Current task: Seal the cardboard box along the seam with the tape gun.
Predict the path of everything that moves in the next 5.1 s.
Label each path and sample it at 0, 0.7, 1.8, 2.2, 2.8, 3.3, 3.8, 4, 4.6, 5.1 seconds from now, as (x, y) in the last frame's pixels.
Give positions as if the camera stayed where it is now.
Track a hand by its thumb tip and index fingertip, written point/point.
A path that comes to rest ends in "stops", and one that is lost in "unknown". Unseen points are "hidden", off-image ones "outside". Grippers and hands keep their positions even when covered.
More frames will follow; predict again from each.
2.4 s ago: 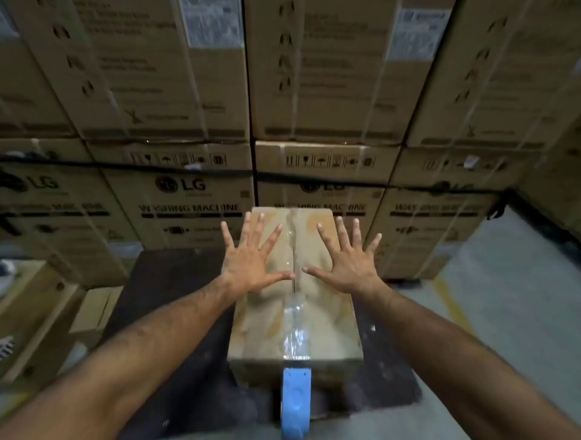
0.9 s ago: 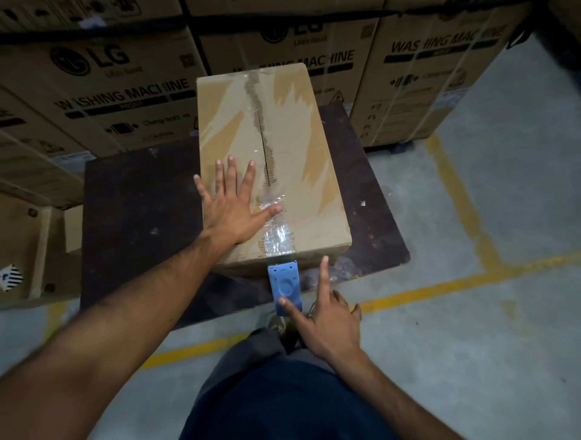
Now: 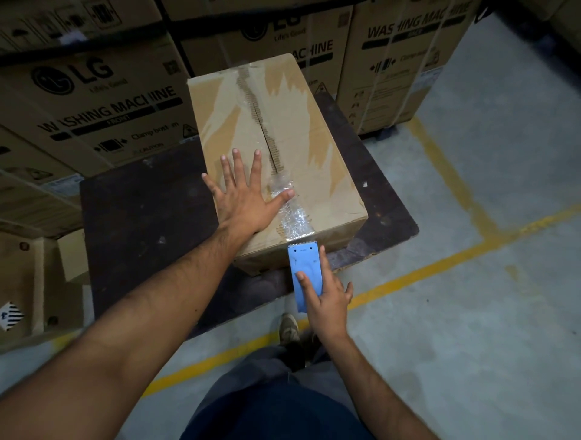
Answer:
blue tape gun with clear tape roll: (306, 276) (311, 279) (318, 302) (318, 298) (311, 308) (314, 296) (321, 299) (321, 299) (320, 298) (318, 290)
left hand: (291, 187)/(254, 150) (292, 188)/(253, 151) (297, 192)/(261, 154) (297, 191)/(260, 153) (296, 191)/(258, 153) (298, 201)/(282, 160) (314, 240)/(291, 178) (313, 241)/(288, 177) (307, 255)/(289, 181) (305, 252)/(291, 183)
right hand: (304, 271)/(327, 246) (319, 275)/(328, 249) (324, 294)/(330, 270) (320, 281)/(323, 269) (321, 289)/(314, 294) (325, 283)/(324, 266) (332, 285)/(328, 273) (333, 286)/(328, 276) (328, 285)/(328, 269) (328, 281)/(330, 257)

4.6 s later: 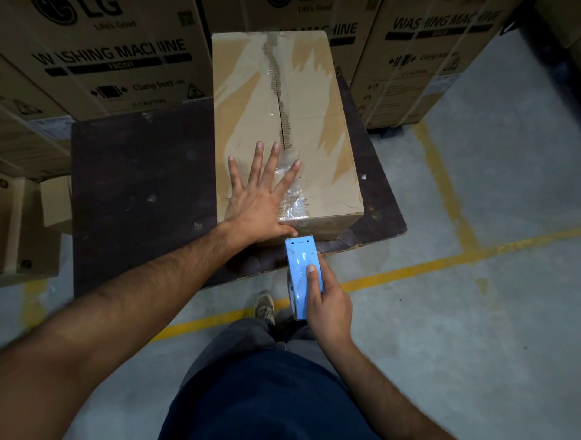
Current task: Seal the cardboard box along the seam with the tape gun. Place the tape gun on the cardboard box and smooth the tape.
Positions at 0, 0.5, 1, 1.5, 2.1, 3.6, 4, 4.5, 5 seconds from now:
blue tape gun with clear tape roll: (303, 277) (303, 268) (297, 155) (289, 116) (275, 91) (282, 105) (283, 101) (283, 104) (281, 109)
left hand: (297, 234)/(291, 157) (295, 231)/(293, 159) (295, 182)/(306, 129) (289, 136)/(281, 132) (296, 110)/(261, 119) (283, 85)/(281, 122) (289, 96)/(275, 120) (296, 108)/(285, 128) (293, 117)/(284, 135)
right hand: (313, 265)/(316, 250) (315, 260)/(319, 238) (314, 140)/(306, 121) (285, 87)/(296, 42) (270, 78)/(270, 34) (269, 75)/(272, 80) (268, 66)/(277, 72) (266, 53)/(273, 60) (264, 56)/(270, 61)

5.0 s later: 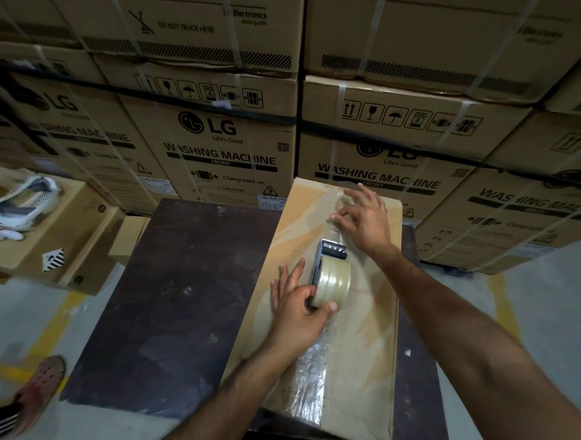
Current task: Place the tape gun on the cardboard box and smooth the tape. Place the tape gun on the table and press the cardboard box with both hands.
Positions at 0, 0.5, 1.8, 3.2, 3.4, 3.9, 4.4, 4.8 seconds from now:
blue tape gun with clear tape roll: (331, 275) (329, 275) (329, 275) (329, 275) (329, 275) (329, 275) (325, 272) (351, 268)
left hand: (337, 306)/(324, 310) (325, 221)/(322, 222) (329, 220)/(333, 221) (334, 227)/(328, 229) (332, 228)/(330, 229) (321, 230)/(328, 228) (298, 279)/(298, 242) (308, 281)/(303, 247)
right hand: (332, 216)/(337, 218) (331, 214)/(335, 213) (337, 217)/(338, 219) (330, 229)/(335, 230) (332, 227)/(337, 231) (341, 229)/(334, 233) (307, 265)/(325, 224) (341, 271)/(341, 225)

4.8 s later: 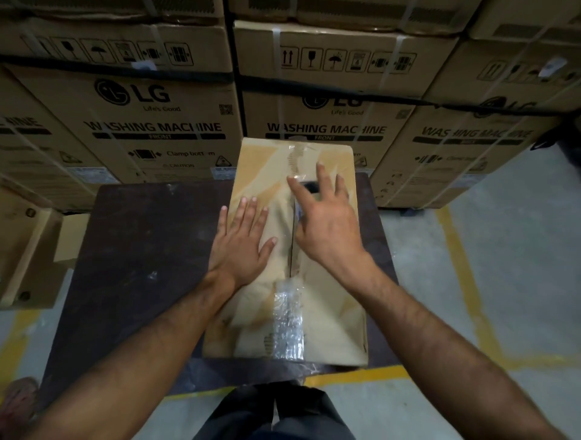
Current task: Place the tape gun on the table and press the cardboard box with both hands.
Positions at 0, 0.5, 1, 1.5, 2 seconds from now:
blue tape gun with clear tape roll: (310, 213) (406, 248) (372, 295) (378, 292) (378, 292)
left hand: (272, 236)/(263, 205) (275, 234)/(264, 203) (276, 236)/(264, 205) (275, 235)/(262, 204) (275, 254)/(263, 219)
right hand: (302, 217)/(294, 172) (402, 260)/(401, 224) (368, 304)/(362, 280) (367, 270)/(375, 250) (295, 259)/(312, 215)

